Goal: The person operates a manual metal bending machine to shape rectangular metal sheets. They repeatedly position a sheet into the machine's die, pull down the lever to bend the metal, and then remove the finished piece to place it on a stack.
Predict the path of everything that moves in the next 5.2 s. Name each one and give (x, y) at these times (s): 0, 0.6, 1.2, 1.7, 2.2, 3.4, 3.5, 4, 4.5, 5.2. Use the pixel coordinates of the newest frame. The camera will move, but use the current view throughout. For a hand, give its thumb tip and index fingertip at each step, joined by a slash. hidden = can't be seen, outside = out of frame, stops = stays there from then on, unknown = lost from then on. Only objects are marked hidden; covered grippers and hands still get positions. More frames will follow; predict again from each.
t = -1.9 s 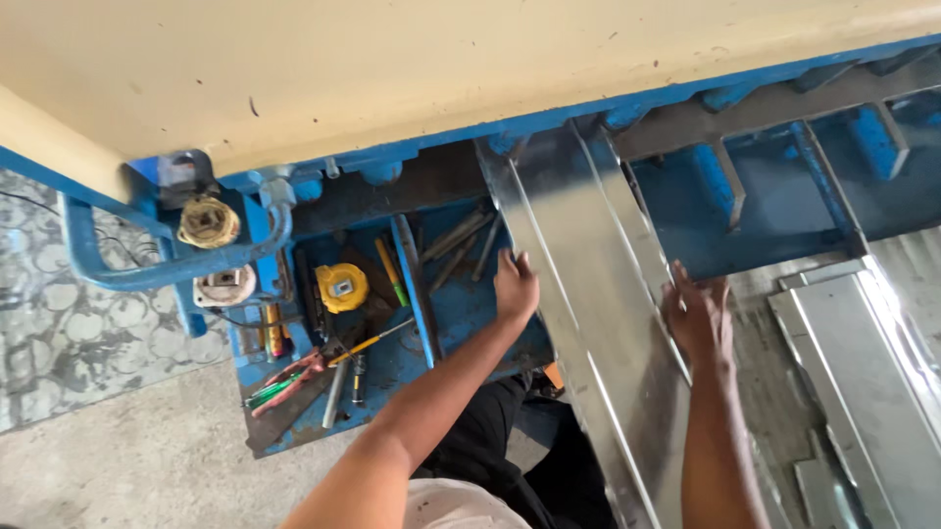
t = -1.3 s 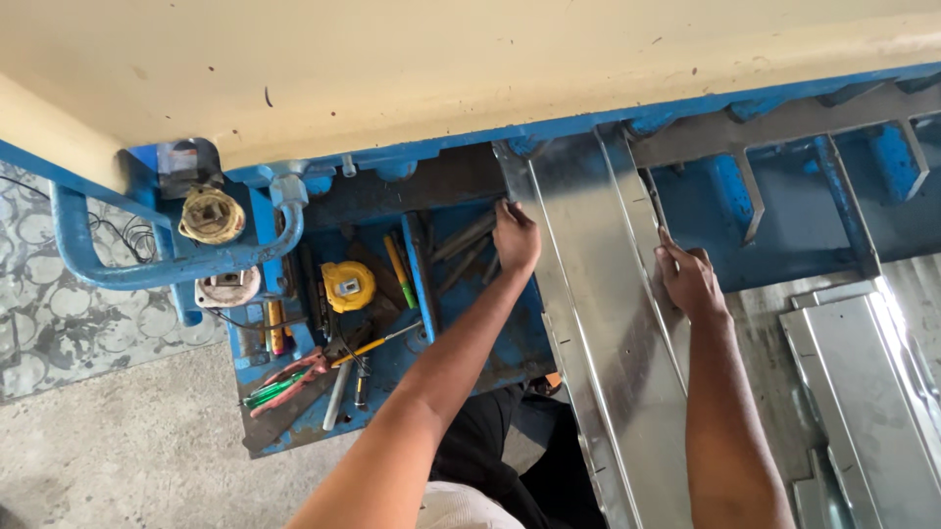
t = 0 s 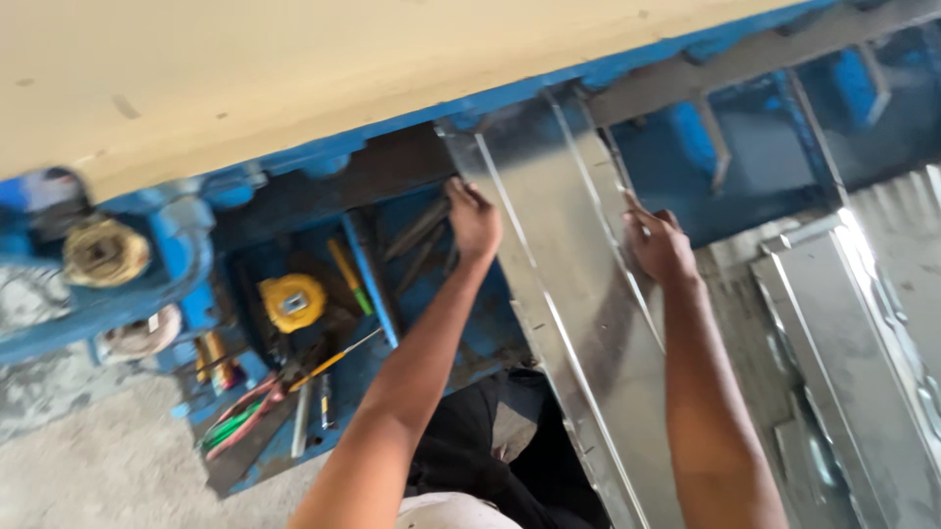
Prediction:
right hand: (628, 219)/(629, 192) (623, 220)/(625, 195) (623, 220)/(623, 204) (623, 222)/(624, 200) (628, 221)/(628, 197) (624, 224)/(624, 200) (626, 225)/(626, 200) (629, 223)/(630, 195) (629, 225)/(629, 201) (628, 233)/(643, 208)

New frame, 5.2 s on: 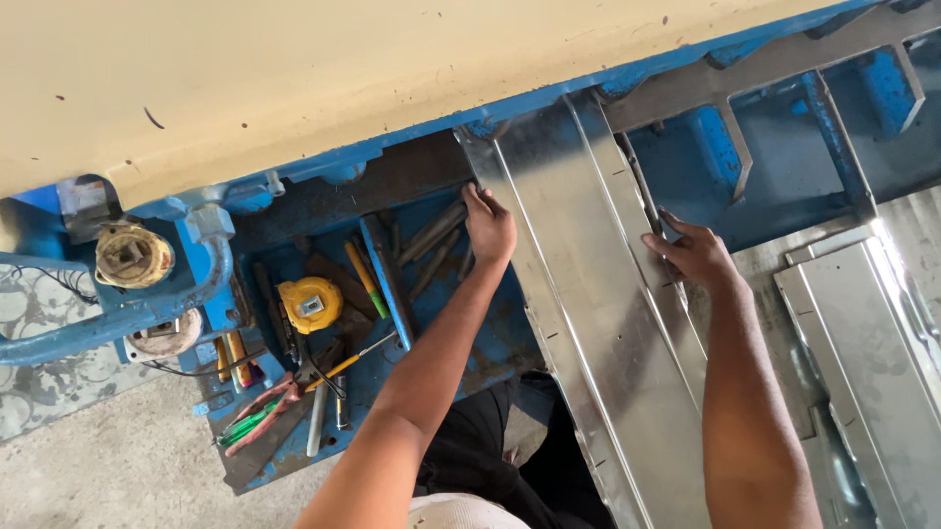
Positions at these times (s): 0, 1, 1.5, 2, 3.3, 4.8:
right hand: (645, 241)/(661, 215) (667, 283)/(669, 263) (667, 280)/(668, 248) (667, 281)/(670, 250) (667, 281)/(668, 251) (682, 360)/(706, 335)

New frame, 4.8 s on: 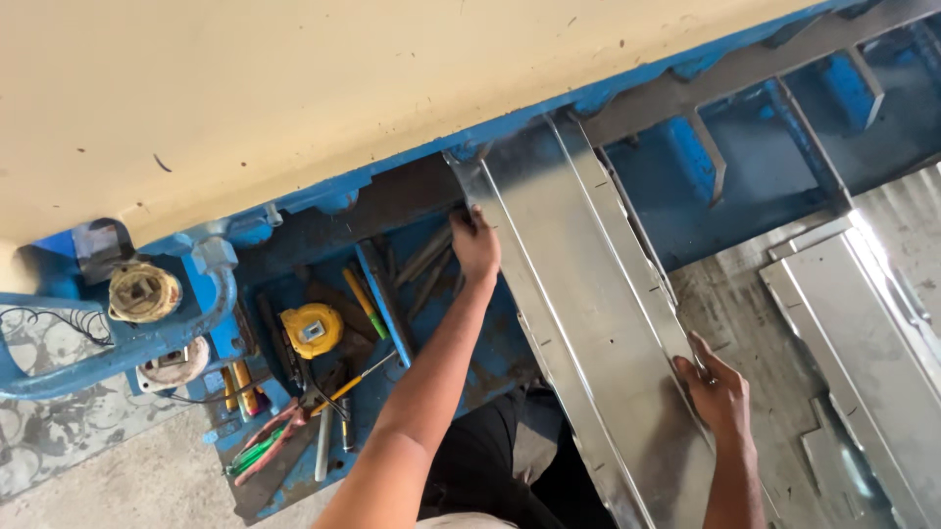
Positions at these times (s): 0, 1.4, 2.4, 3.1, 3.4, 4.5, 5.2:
long ribbed shiny metal sheet: (595, 317) (574, 283) (568, 283) (571, 283) stops
right hand: (676, 359)/(698, 333) (625, 250)/(640, 230) (628, 249)/(636, 229) (628, 245)/(635, 224) (634, 245)/(637, 222) stops

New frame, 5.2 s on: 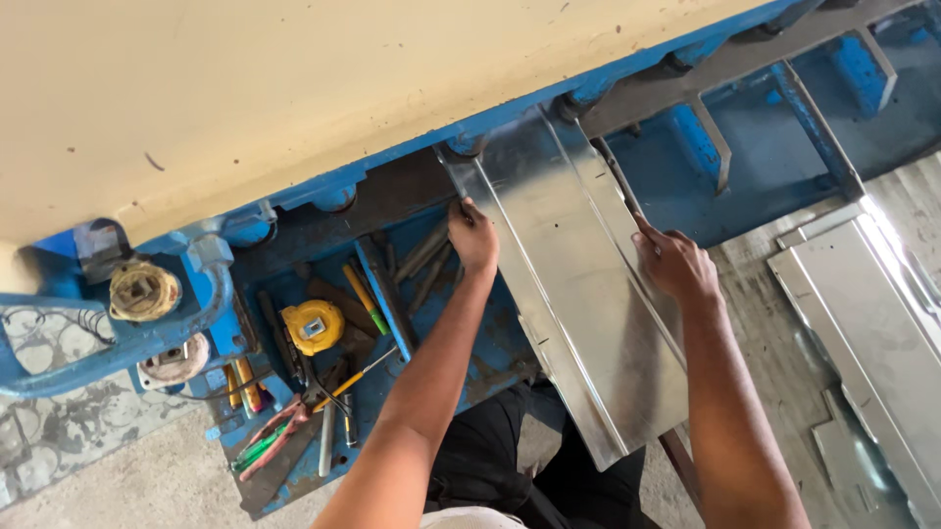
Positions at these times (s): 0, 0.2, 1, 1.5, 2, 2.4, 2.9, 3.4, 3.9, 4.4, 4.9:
long ribbed shiny metal sheet: (576, 287) (570, 288) (565, 258) (549, 226) (551, 228) (549, 226) (539, 222) stops
right hand: (637, 238)/(641, 215) (637, 264)/(655, 230) (664, 290)/(675, 272) (638, 237)/(652, 226) (620, 303)/(625, 245) (626, 287)/(638, 236) (616, 280)/(635, 231) stops

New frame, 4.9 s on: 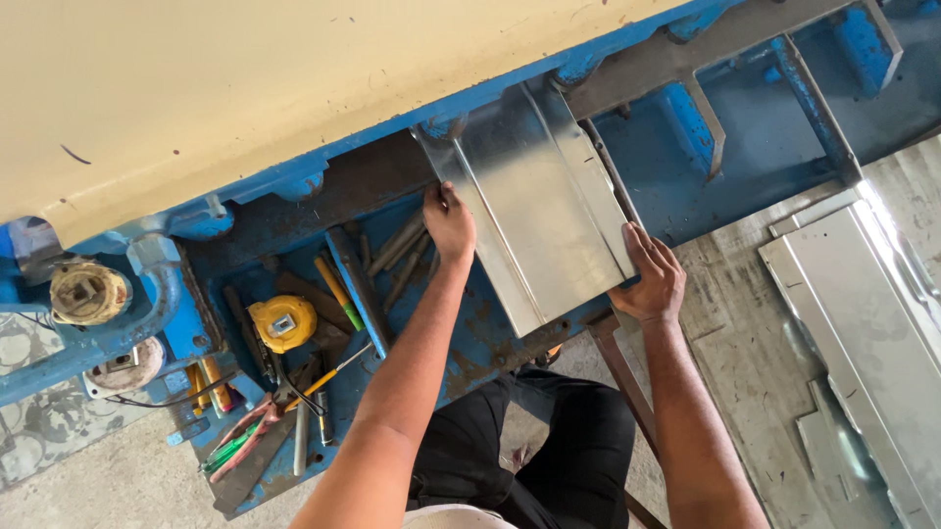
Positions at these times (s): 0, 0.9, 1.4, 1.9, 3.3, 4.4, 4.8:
long ribbed shiny metal sheet: (528, 210) (541, 209) (541, 211) (537, 210) (538, 215) (517, 141) (520, 146)
right hand: (608, 271)/(626, 222) (612, 270)/(627, 227) (612, 272)/(627, 229) (611, 277)/(628, 228) (615, 278)/(630, 231) (560, 168)/(588, 110) (562, 169)/(590, 114)

